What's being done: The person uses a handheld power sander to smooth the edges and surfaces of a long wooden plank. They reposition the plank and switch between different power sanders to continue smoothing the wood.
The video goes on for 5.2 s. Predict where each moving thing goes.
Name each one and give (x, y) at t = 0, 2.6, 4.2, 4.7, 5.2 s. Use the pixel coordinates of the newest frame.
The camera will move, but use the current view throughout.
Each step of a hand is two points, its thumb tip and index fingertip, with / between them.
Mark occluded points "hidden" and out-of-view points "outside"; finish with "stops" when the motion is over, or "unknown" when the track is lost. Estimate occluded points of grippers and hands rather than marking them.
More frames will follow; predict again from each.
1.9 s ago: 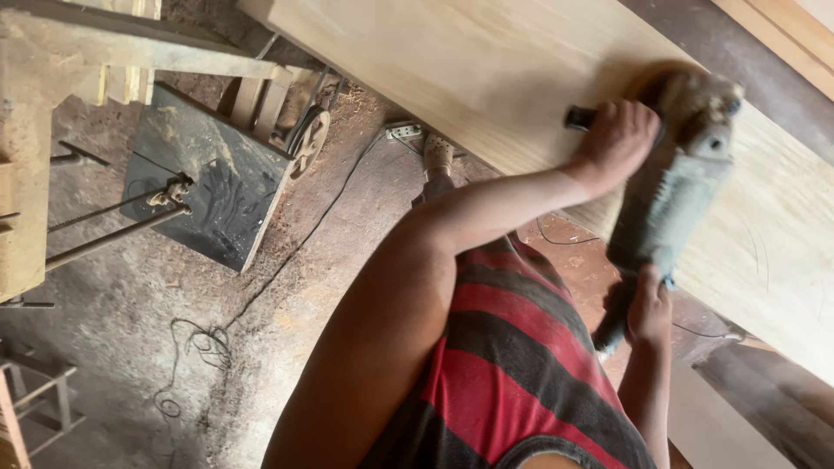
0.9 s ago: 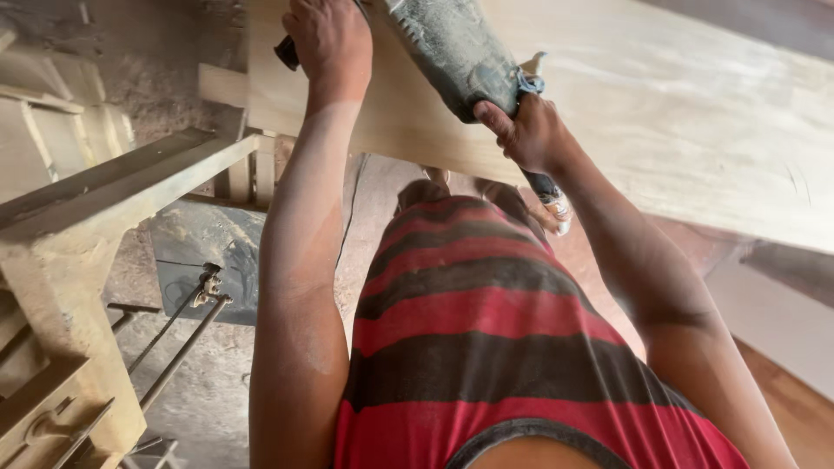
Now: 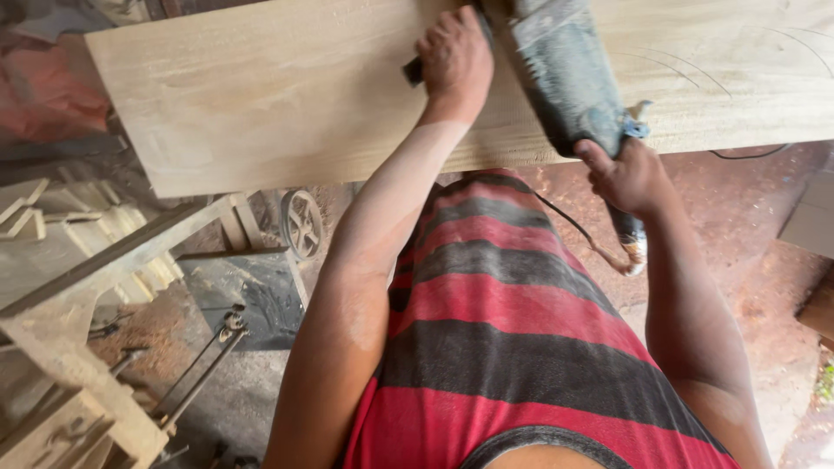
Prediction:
grey-blue handheld power sander: (563, 65) (278, 106) (517, 111) (461, 114) (460, 116)
left hand: (466, 31)/(460, 26) (197, 111)/(200, 110) (433, 105)/(417, 96) unknown
right hand: (578, 143)/(595, 168) (322, 146)/(371, 151) (558, 183)/(572, 150) (515, 178)/(535, 111) (545, 148)/(549, 117)

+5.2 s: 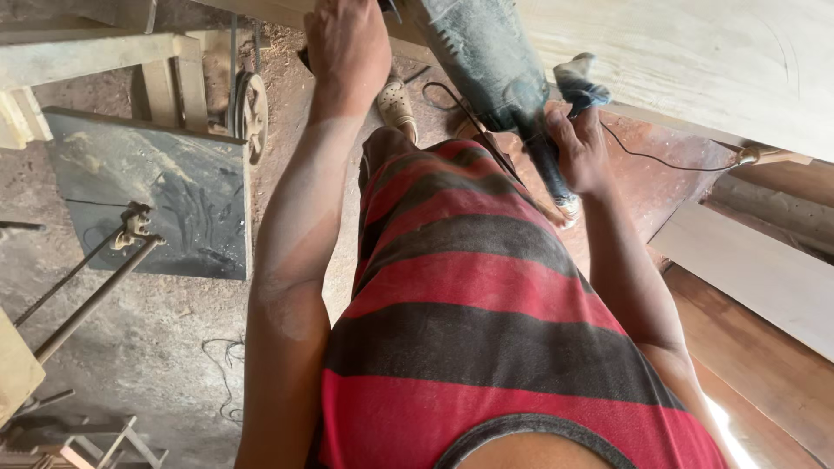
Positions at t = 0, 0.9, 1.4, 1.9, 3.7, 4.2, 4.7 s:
grey-blue handheld power sander: (480, 52) (362, 26) (337, 27) (348, 27) (323, 37) (280, 21) (265, 34)
left hand: (371, 4)/outside outside (226, 11)/(236, 16) (232, 0)/(240, 4) (220, 12)/(213, 9) (178, 21)/(184, 24) (169, 39)/(160, 33)
right hand: (555, 117)/(565, 86) (422, 121)/(448, 108) (383, 110)/(417, 75) (395, 104)/(427, 83) (370, 114)/(393, 109) (338, 103)/(381, 93) (341, 110)/(384, 97)

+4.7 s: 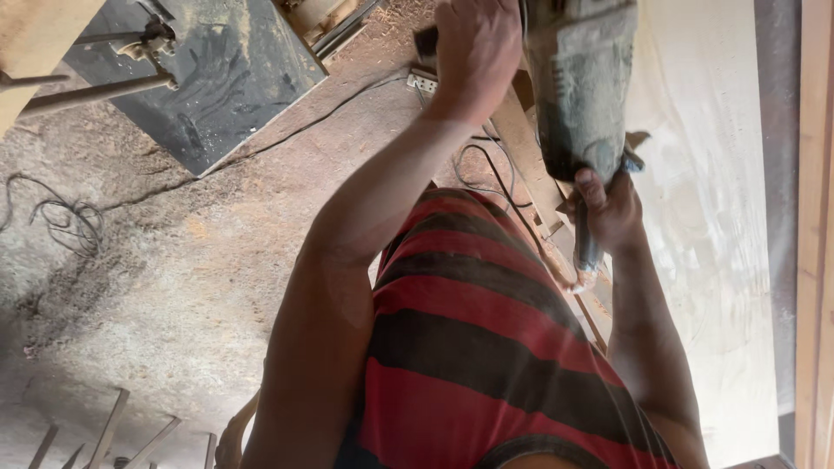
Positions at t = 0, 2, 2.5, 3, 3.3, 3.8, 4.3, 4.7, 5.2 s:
grey-blue handheld power sander: (584, 76) (584, 65) (604, 226) (640, 309) (659, 322) (621, 207) (650, 324) (660, 348) (621, 211)
right hand: (587, 171)/(589, 175) (567, 146)/(566, 160) (575, 279)/(570, 282) (604, 349)/(587, 352) (619, 352)/(598, 352) (600, 282)/(608, 272) (606, 362)/(589, 371) (622, 377)/(593, 375) (582, 265)/(571, 269)

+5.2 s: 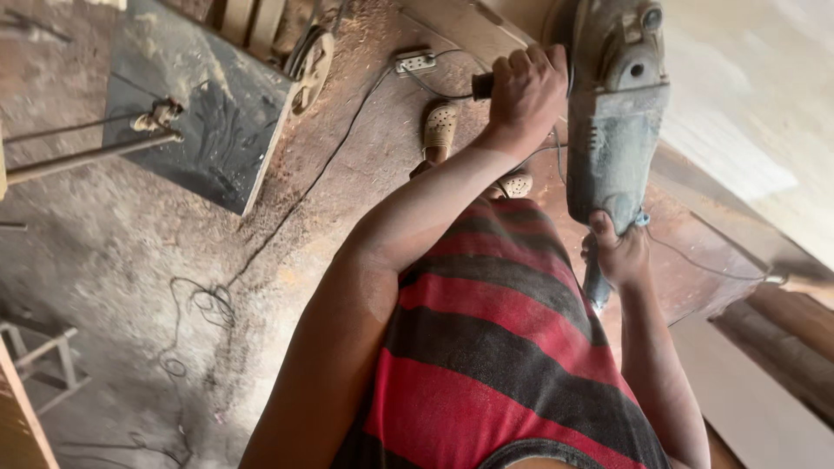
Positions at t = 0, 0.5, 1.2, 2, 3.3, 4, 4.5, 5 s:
grey-blue handheld power sander: (618, 141) (498, 60) (684, 157) (441, 50) (520, 94) (627, 130) (517, 99) (390, 57)
left hand: (546, 63)/(540, 65) (405, 2)/(407, 10) (633, 91)/(627, 89) (369, 29)/(365, 20) (427, 54)/(419, 60) (566, 73)/(560, 75) (443, 68)/(417, 39) (320, 50)/(283, 25)
right hand: (597, 211)/(599, 216) (514, 135)/(531, 157) (655, 237)/(647, 240) (469, 137)/(490, 134) (531, 175)/(556, 183) (613, 218)/(615, 224) (543, 185)/(548, 186) (441, 136)/(473, 133)

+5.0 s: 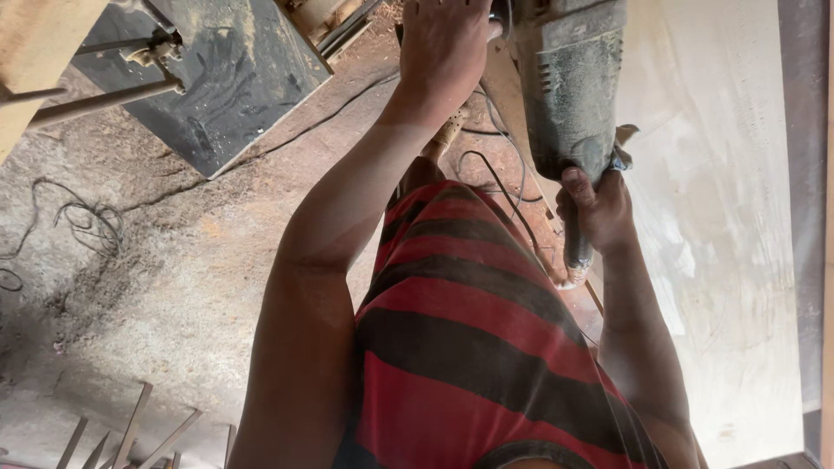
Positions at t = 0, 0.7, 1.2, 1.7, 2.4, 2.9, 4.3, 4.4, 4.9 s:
grey-blue handheld power sander: (573, 76) (582, 67) (661, 158) (690, 229) (691, 284) (594, 128) (682, 232) (677, 242) (592, 142)
left hand: (502, 21)/outside outside (613, 67)/(605, 67) (671, 156)/(666, 152) (688, 219)/(695, 205) (548, 58)/(542, 20) (674, 165)/(668, 160) (675, 180)/(681, 165) (547, 54)/(542, 66)
right hand: (574, 172)/(580, 178) (583, 160)/(586, 167) (636, 230)/(624, 234) (656, 288)/(633, 292) (637, 327)/(618, 323) (574, 208)/(568, 214) (637, 293)/(607, 293) (636, 299)/(599, 304) (564, 220)/(552, 240)

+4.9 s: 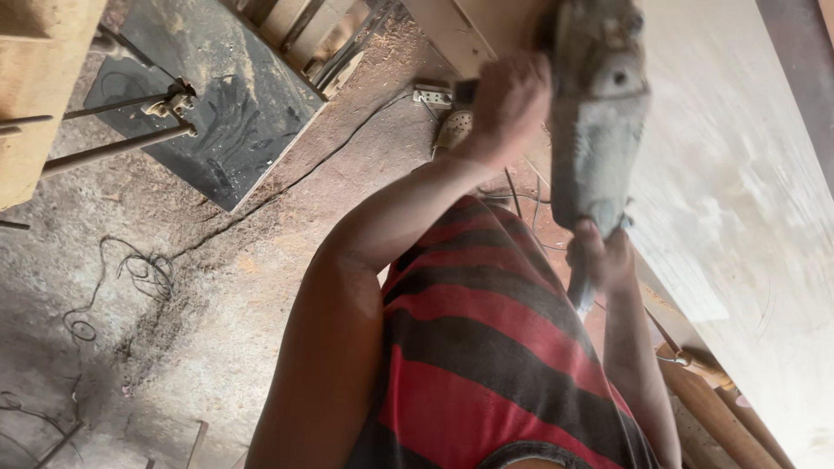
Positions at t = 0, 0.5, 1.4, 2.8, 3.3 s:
grey-blue handheld power sander: (597, 141) (533, 73) (652, 206) (574, 50) (662, 171)
left hand: (535, 69)/(533, 80) outside (606, 138)/(603, 135) outside (626, 90)/(616, 91)
right hand: (584, 221)/(577, 242) (537, 159)/(553, 187) (635, 270)/(621, 276) (571, 99)/(571, 135) (641, 238)/(619, 255)

